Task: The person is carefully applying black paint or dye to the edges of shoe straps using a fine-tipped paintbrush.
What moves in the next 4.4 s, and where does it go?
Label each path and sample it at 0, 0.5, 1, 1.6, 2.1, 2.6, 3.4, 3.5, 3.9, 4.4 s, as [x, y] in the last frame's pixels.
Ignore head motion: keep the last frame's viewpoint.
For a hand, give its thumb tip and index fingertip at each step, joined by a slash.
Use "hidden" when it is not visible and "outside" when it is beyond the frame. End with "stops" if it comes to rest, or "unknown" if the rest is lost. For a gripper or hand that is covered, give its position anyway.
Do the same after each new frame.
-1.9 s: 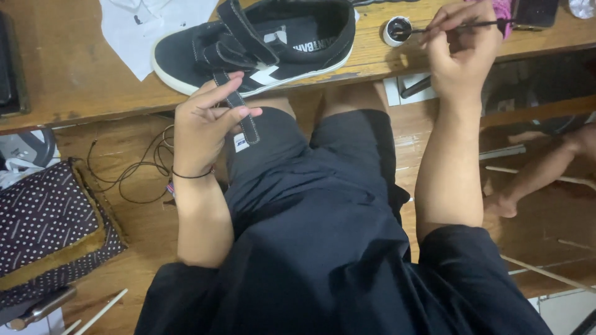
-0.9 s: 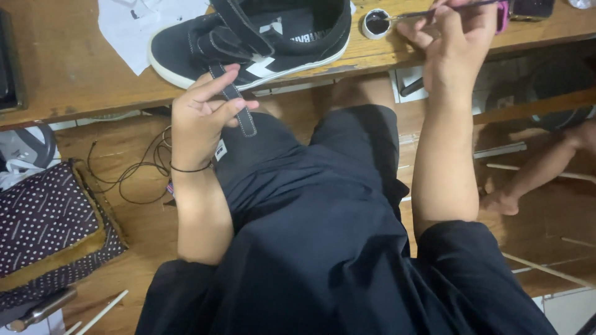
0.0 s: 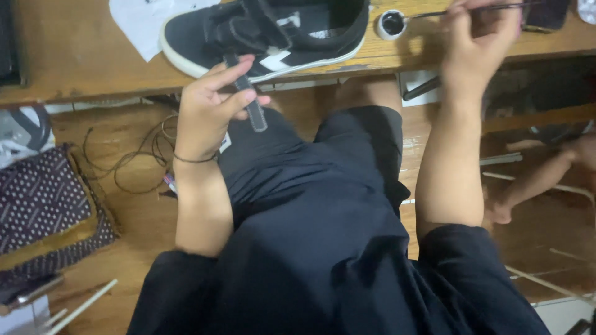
thin black paintbrush: [470, 9] [420, 57] [323, 101] [318, 101] [320, 100] [317, 93] stops
black sneaker strap with white stitching: [248, 95] [245, 97] [249, 100] [266, 101] [271, 104] [275, 106] [268, 102] stops
left hand: [255, 90]/[250, 60] [220, 71]/[245, 59] [225, 74]/[248, 75] [254, 105]/[272, 117] unknown
right hand: [461, 5]/[475, 4] [426, 60]/[431, 68] [308, 103]/[325, 98] [303, 102]/[321, 99] [315, 100]/[331, 97] [305, 91]/[322, 89] [294, 99]/[310, 95] [295, 100]/[314, 95] [295, 96]/[311, 93] [294, 93]/[310, 91]

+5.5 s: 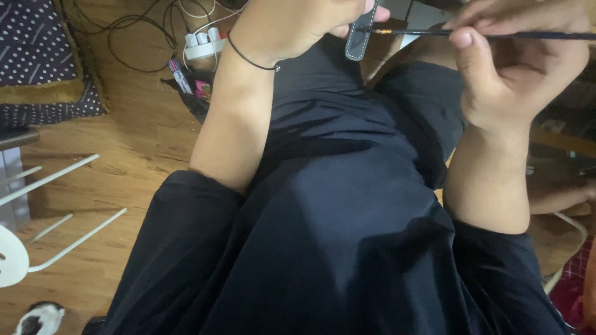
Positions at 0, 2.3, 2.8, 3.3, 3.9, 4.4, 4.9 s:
thin black paintbrush: [484, 34] hidden hidden hidden hidden [570, 74] [483, 59]
left hand: [322, 15]/[327, 28] [355, 11]/outside [360, 13]/outside [359, 12]/outside [360, 12]/outside [363, 8]/outside [369, 6]/[369, 22]
right hand: [456, 21]/[480, 30] outside outside outside outside [570, 64]/[572, 76] [449, 44]/[482, 54]

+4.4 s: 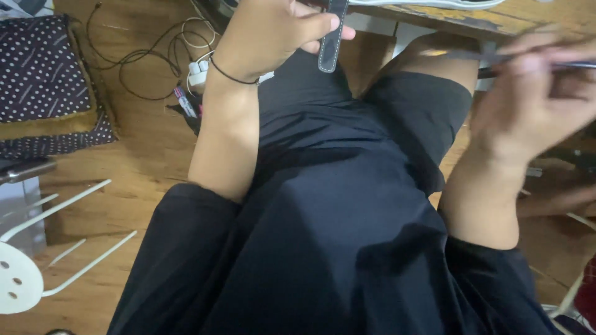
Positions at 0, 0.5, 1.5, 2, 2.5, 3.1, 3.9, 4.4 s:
thin black paintbrush: [531, 61] [443, 53] [434, 68] [433, 67] [433, 69] [429, 79] stops
left hand: [332, 18]/[342, 5] [337, 17]/[340, 31] [338, 17]/[346, 26] [337, 17]/[345, 26] [337, 17]/[343, 27] [338, 15]/[343, 26] [337, 17]/[345, 25] [337, 15]/[346, 22]
right hand: [528, 52]/[534, 63] [411, 43]/[442, 49] [391, 52]/[415, 61] [394, 52]/[418, 62] [395, 55]/[416, 64] [386, 64]/[406, 73] [388, 65]/[407, 74] [390, 66]/[412, 77]

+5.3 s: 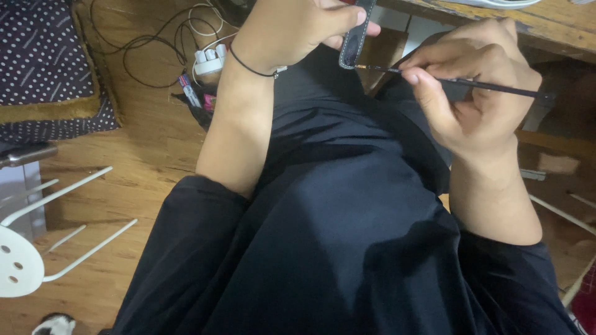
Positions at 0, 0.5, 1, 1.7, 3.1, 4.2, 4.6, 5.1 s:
thin black paintbrush: [453, 81] [465, 82] [459, 82] [476, 76] [464, 78] [428, 115] [430, 113] [413, 127]
left hand: [364, 9]/[368, 18] [363, 9]/[371, 14] [360, 11]/[372, 21] [363, 14]/outside [363, 7]/[379, 1] stops
right hand: [411, 63]/[434, 72] [426, 61]/[446, 70] [419, 61]/[437, 71] [437, 54]/[452, 67] [428, 57]/[454, 71] [401, 95]/[422, 111] [404, 95]/[424, 107] [391, 101]/[408, 124]

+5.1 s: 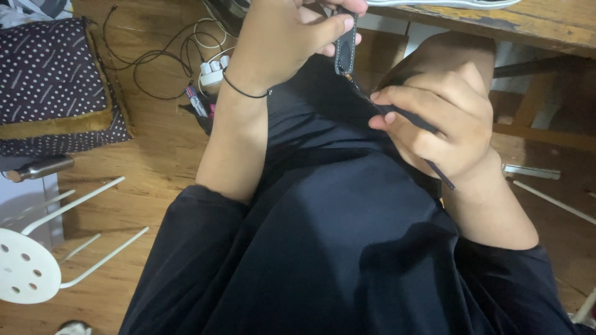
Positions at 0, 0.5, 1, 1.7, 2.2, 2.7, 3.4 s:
thin black paintbrush: [400, 128] [403, 125] [402, 124] [509, 125] [526, 122] [506, 129] [503, 132]
black sneaker strap with white stitching: [346, 33] [346, 34] [346, 35] outside outside outside outside
left hand: [349, 16]/[360, 9] [348, 17]/[359, 11] [346, 18]/[362, 10] outside [220, 117]/[213, 131] outside outside
right hand: [378, 104]/[395, 125] [385, 96]/[399, 120] [393, 94]/[383, 96] [492, 107]/[488, 121] [488, 92]/[482, 84] [495, 110]/[491, 126] [483, 120]/[485, 134]

